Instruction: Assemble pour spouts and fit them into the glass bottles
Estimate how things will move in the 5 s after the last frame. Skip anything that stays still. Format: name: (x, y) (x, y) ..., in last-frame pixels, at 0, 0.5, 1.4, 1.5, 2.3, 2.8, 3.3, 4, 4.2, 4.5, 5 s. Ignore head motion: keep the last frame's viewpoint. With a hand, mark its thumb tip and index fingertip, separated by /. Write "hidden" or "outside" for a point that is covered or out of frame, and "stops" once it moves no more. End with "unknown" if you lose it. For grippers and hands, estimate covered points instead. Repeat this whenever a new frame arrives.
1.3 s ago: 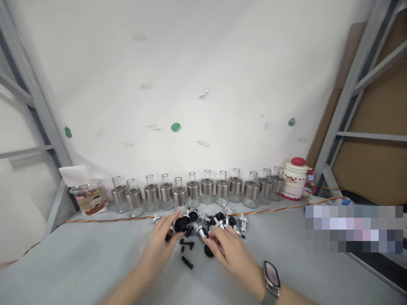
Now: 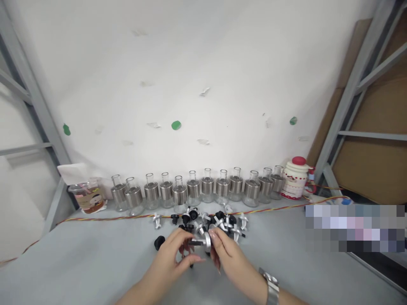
silver pour spout: (205, 242) (202, 249) (208, 252) (215, 236) (204, 243) (204, 250) (207, 238) (204, 254) stops
left hand: (198, 254)/(197, 243) (197, 255)/(197, 255) (200, 250)/(195, 262) (197, 249)/(192, 262) (198, 251)/(195, 238) (196, 253)/(196, 257) (178, 229)/(182, 236) (202, 256)/(202, 265) (196, 255)/(199, 266) (199, 245)/(198, 265) (195, 253)/(197, 265)
right hand: (210, 233)/(209, 249) (204, 241)/(202, 249) (205, 230)/(205, 249) (215, 219)/(214, 233) (206, 230)/(209, 244) (203, 231)/(206, 255) (211, 230)/(211, 245) (202, 237)/(204, 258) (201, 236)/(204, 257) (203, 237)/(203, 257) (204, 239)/(204, 262)

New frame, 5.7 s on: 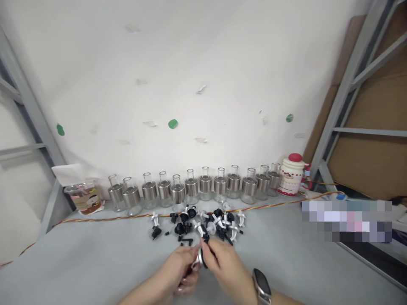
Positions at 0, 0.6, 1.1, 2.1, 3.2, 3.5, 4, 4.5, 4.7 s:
silver pour spout: (199, 259) (203, 252) hidden hidden (193, 277) (195, 270) (205, 258) (202, 255) (201, 254)
black rubber stopper: (204, 257) (208, 251) (231, 209) (203, 211) hidden hidden hidden hidden hidden
left hand: (200, 245)/(195, 266) (195, 252)/(196, 266) (170, 221)/(169, 224) (164, 221)/(182, 208) (190, 249)/(197, 251) (192, 240)/(193, 242) (208, 266)/(199, 251) (208, 269)/(206, 247) (207, 262)/(203, 246)
right hand: (202, 244)/(206, 262) (204, 232)/(208, 252) (227, 207)/(234, 210) (205, 212)/(202, 202) (202, 243)/(202, 252) (196, 287)/(194, 251) (212, 273)/(196, 234) (216, 281)/(187, 243) (210, 267)/(194, 241)

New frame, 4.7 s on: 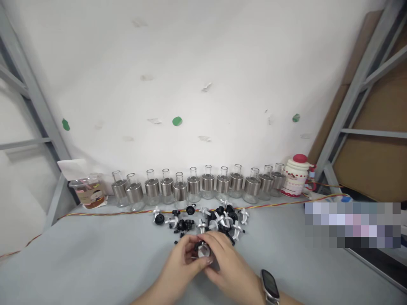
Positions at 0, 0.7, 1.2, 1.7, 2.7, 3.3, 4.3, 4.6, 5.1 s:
silver pour spout: (203, 251) (205, 249) (206, 248) (208, 246) (204, 260) (212, 245) (202, 244) (206, 261) (205, 261)
black rubber stopper: hidden hidden (215, 249) (215, 247) hidden (216, 243) (256, 222) stops
left hand: (209, 259)/(205, 244) (191, 237)/(187, 253) (198, 248)/(197, 232) (198, 252)/(201, 251) (206, 240)/(202, 270) (212, 248)/(206, 266) (195, 244)/(193, 252) (200, 249)/(198, 257) (196, 244)/(200, 249)
right hand: (212, 264)/(197, 238) (213, 240)/(210, 232) (212, 260)/(204, 228) (212, 233)/(209, 251) (211, 250)/(214, 268) (209, 232)/(213, 244) (209, 267)/(200, 236) (204, 268)/(201, 261) (205, 261)/(200, 254)

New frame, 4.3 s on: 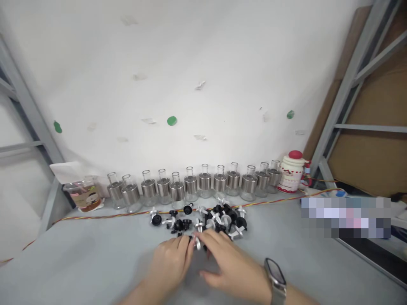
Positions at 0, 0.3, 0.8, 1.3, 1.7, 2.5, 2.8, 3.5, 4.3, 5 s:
black rubber stopper: (156, 220) (156, 220) (156, 220) (156, 220) (156, 220) (156, 220) (159, 224) (160, 226) stops
silver pour spout: (198, 243) (202, 261) (201, 261) (211, 234) hidden hidden hidden hidden hidden hidden
black rubber stopper: (207, 244) (207, 244) (207, 244) (207, 244) (207, 244) (207, 244) (207, 244) (207, 244) (204, 245) (189, 239)
silver pour spout: hidden hidden hidden hidden hidden (209, 224) (209, 224) (209, 224) (209, 224) (228, 219)
left hand: (191, 244)/(189, 252) (196, 249)/(195, 257) (192, 244)/(197, 249) (167, 214)/(172, 222) (172, 220)/(168, 220) (144, 213)/(148, 202) (159, 213)/(161, 211) (170, 220)/(172, 212) (194, 242)/(196, 230) (198, 245)/(195, 229)
right hand: (205, 267)/(196, 236) (200, 268)/(197, 261) (202, 261)/(196, 254) (214, 236)/(209, 228) (235, 214)/(232, 202) (221, 227)/(211, 215) (221, 224)/(216, 218) (228, 203)/(230, 206) (205, 248)/(202, 243) (228, 219)/(224, 212)

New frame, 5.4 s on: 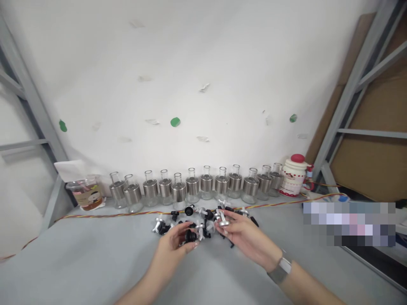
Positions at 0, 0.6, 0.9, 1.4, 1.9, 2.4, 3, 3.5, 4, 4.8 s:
black rubber stopper: (190, 236) (187, 235) (201, 251) (198, 243) (192, 253) (193, 259) (195, 263) (193, 266) (192, 267) (191, 261)
silver pour spout: (222, 218) (221, 230) (209, 241) (205, 239) (198, 252) (199, 260) (200, 263) (198, 264) (196, 268) (195, 261)
left hand: (197, 242)/(195, 225) (195, 237)/(196, 223) (206, 264)/(204, 238) (197, 238)/(200, 252) (192, 242)/(197, 243) (187, 251)/(192, 242) (192, 252)/(195, 265) (195, 254)/(201, 263) (191, 256)/(197, 269) (198, 258)/(198, 259)
right hand: (225, 228)/(221, 213) (217, 222)/(215, 230) (212, 235)/(207, 234) (214, 241)/(205, 238) (216, 262)/(198, 260) (212, 268)/(199, 269) (204, 253)/(206, 275) (209, 269)/(200, 273) (199, 261)/(205, 282) (210, 262)/(201, 271)

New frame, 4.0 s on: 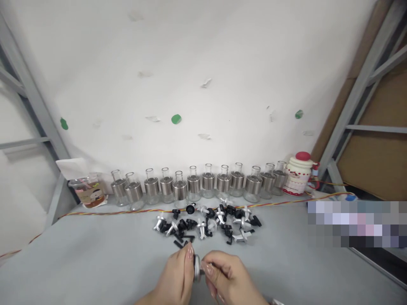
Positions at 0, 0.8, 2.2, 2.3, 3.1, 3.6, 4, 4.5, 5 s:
black rubber stopper: (193, 266) (192, 260) hidden hidden (190, 236) (197, 258) (198, 261) (193, 254) (182, 259)
silver pour spout: (197, 267) (197, 260) (184, 222) (184, 222) (192, 227) (204, 251) (205, 255) (199, 247) (184, 251)
left hand: (193, 255)/(199, 268) (200, 257)/(199, 258) (187, 222)/(187, 219) (186, 220)/(186, 218) (190, 222)/(197, 231) (201, 238)/(206, 248) (203, 242)/(208, 251) (200, 234)/(204, 247) (192, 226)/(189, 248)
right hand: (201, 261)/(207, 281) (211, 262)/(202, 270) (232, 230)/(228, 234) (228, 229)/(225, 231) (213, 226)/(214, 230) (211, 231)/(209, 225) (210, 238)/(209, 227) (235, 216)/(233, 219) (254, 230)/(250, 233)

